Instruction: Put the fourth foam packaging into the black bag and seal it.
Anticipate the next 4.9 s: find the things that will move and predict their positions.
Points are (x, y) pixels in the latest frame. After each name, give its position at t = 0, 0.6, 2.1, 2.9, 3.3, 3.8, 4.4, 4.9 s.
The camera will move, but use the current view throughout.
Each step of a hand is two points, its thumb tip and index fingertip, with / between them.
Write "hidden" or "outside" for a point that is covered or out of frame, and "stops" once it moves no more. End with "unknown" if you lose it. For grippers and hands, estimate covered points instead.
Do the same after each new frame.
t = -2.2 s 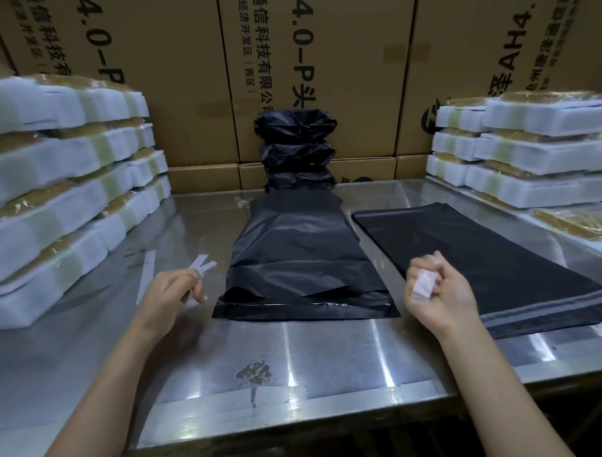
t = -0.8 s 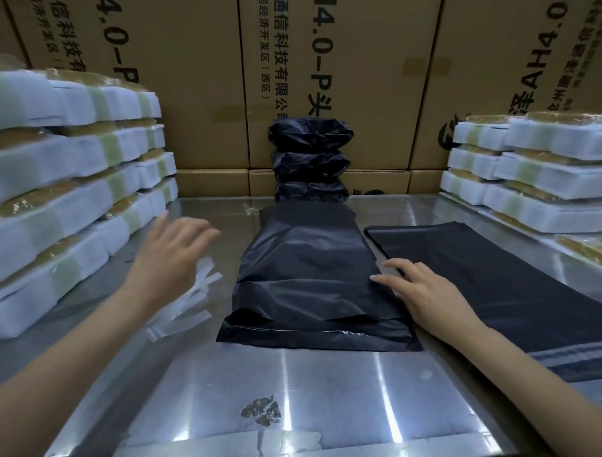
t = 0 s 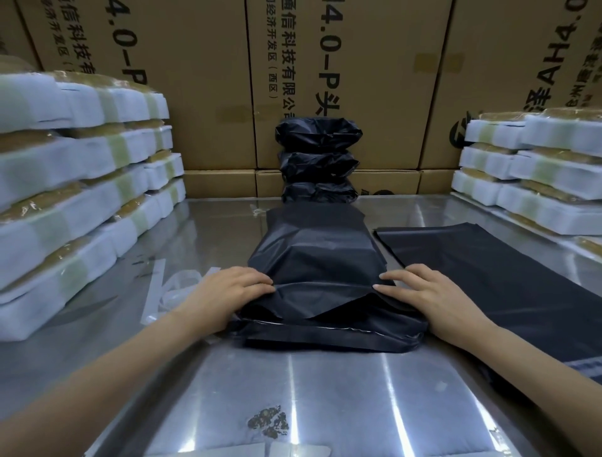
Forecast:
filled black mailer bag: (320, 281) (325, 275) (329, 269) (331, 273) (338, 275) (341, 289) (332, 285) (333, 292)
left hand: (233, 311)/(267, 294) (249, 267)/(252, 277) (249, 209)/(243, 233) (279, 255)/(259, 272) (274, 281)/(275, 260) (272, 291)/(265, 286) (306, 219)/(282, 221) (303, 229)/(293, 232)
right hand: (405, 304)/(376, 284) (413, 263)/(408, 282) (415, 207)/(407, 221) (380, 248)/(393, 260) (375, 250)/(387, 262) (390, 268)/(394, 279) (357, 230)/(364, 225) (357, 232)/(359, 227)

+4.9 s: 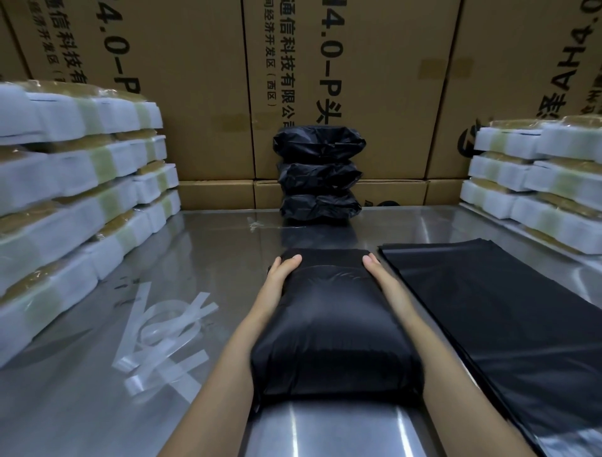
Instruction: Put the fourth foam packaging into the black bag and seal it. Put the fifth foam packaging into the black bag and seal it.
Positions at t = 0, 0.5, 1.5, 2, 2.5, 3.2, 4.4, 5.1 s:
filled black mailer bag: (334, 325) (338, 331) (302, 184) (304, 63) (302, 111) (310, 110) stops
black mailer bag with adhesive flap: (508, 320) (508, 320) (508, 320) (508, 320) (508, 320) (508, 320) (508, 320) (404, 354)
left hand: (300, 254)/(290, 255) (330, 278)/(305, 277) (260, 179)/(279, 184) (279, 228)/(296, 236) (290, 226)/(302, 236) (296, 222)/(304, 238) (269, 284)/(287, 295) (357, 335)/(345, 310)
right hand: (361, 257)/(364, 249) (358, 266)/(357, 253) (315, 179)/(318, 170) (323, 97)/(320, 35) (311, 123)/(294, 93) (299, 131)/(305, 102) (395, 304)/(411, 290) (335, 288)/(339, 283)

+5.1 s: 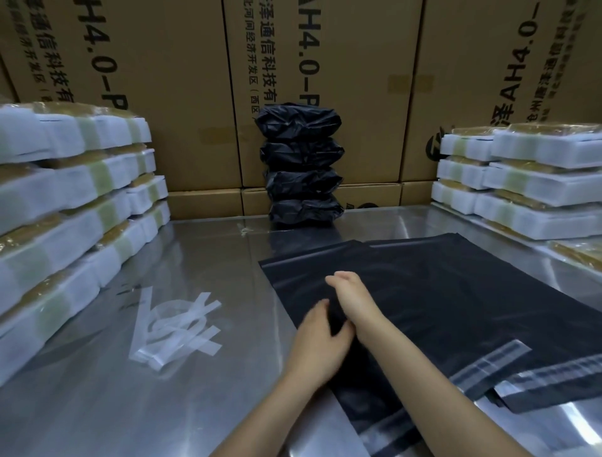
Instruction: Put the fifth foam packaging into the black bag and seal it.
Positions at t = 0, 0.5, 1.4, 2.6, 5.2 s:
black mailer bag with adhesive flap: (386, 325) (321, 321) (300, 302) (300, 302) (292, 261)
white foam package with wooden parts: (37, 139) (37, 139) (37, 139) outside (360, 335)
left hand: (347, 314)/(335, 295) (293, 325)/(307, 301) (322, 332)/(315, 305) (8, 165)/outside (290, 272)/(297, 281)
right hand: (326, 278)/(328, 274) (369, 283)/(363, 274) (381, 284)/(383, 280) (310, 333)/(305, 305) (436, 326)/(394, 328)

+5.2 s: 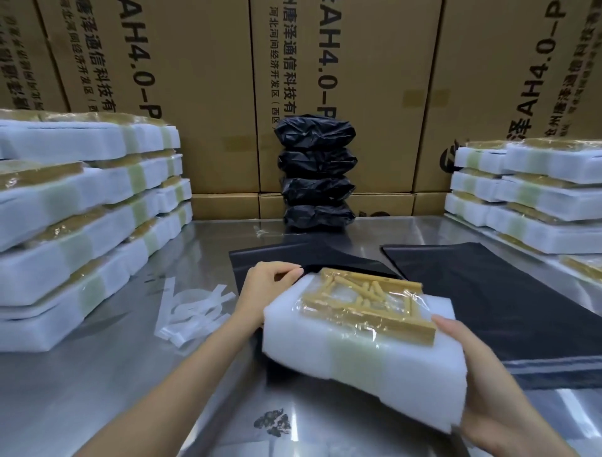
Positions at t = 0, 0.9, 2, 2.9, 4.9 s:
black mailer bag with adhesive flap: (301, 262) (252, 280) (293, 275) (283, 279) (372, 294)
white foam package with wooden parts: (365, 339) (380, 322) (383, 327) (364, 327) hidden
left hand: (298, 269)/(304, 278) (309, 263)/(314, 264) (382, 260)/(381, 262) (379, 226)/(377, 232) (399, 373)/(407, 335)
right hand: (424, 319)/(387, 319) (414, 306)/(397, 303) (387, 311)/(382, 310) (350, 314)/(388, 312) unknown

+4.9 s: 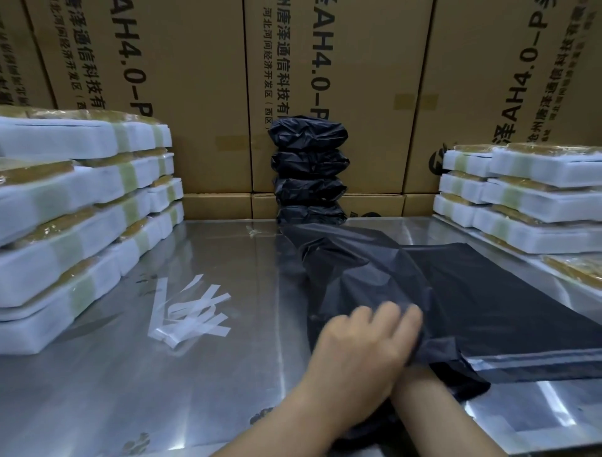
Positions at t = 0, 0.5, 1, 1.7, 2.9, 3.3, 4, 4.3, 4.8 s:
black mailer bag with adhesive flap: (367, 292) (341, 288) (323, 284) (311, 287) (323, 306) (327, 305) (326, 301) (326, 302) (322, 298)

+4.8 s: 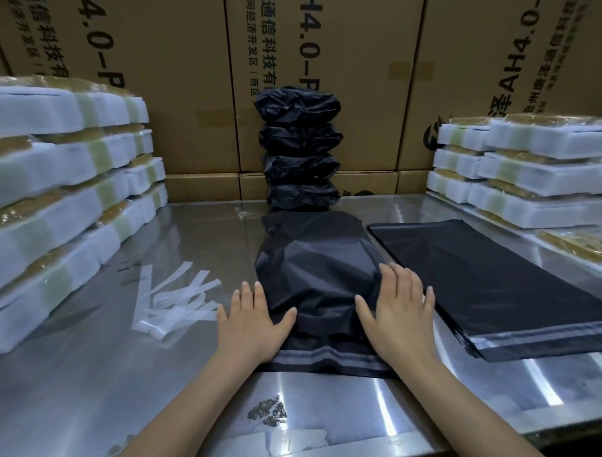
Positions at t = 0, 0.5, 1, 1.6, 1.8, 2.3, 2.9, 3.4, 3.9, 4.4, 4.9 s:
black mailer bag with adhesive flap: (318, 281) (316, 286) (319, 278) (320, 278) (320, 274) (323, 273) (325, 276) (325, 268) (323, 260) stops
left hand: (292, 305)/(256, 278) (285, 313)/(244, 271) (323, 295)/(311, 282) (291, 302)/(299, 276) (292, 298)/(302, 274) (277, 286)/(279, 276) (250, 306)/(260, 295) (246, 297)/(275, 277) (255, 287)/(274, 269) (257, 285)/(271, 269) (250, 283)/(246, 296)
right hand: (357, 295)/(383, 265) (365, 310)/(381, 275) (341, 282)/(345, 283) (320, 313)/(344, 279) (315, 317)/(327, 279) (351, 303)/(374, 283) (405, 303)/(385, 279) (411, 302)/(384, 273) (402, 289)/(379, 265) (403, 283)/(380, 261) (288, 292)/(281, 289)

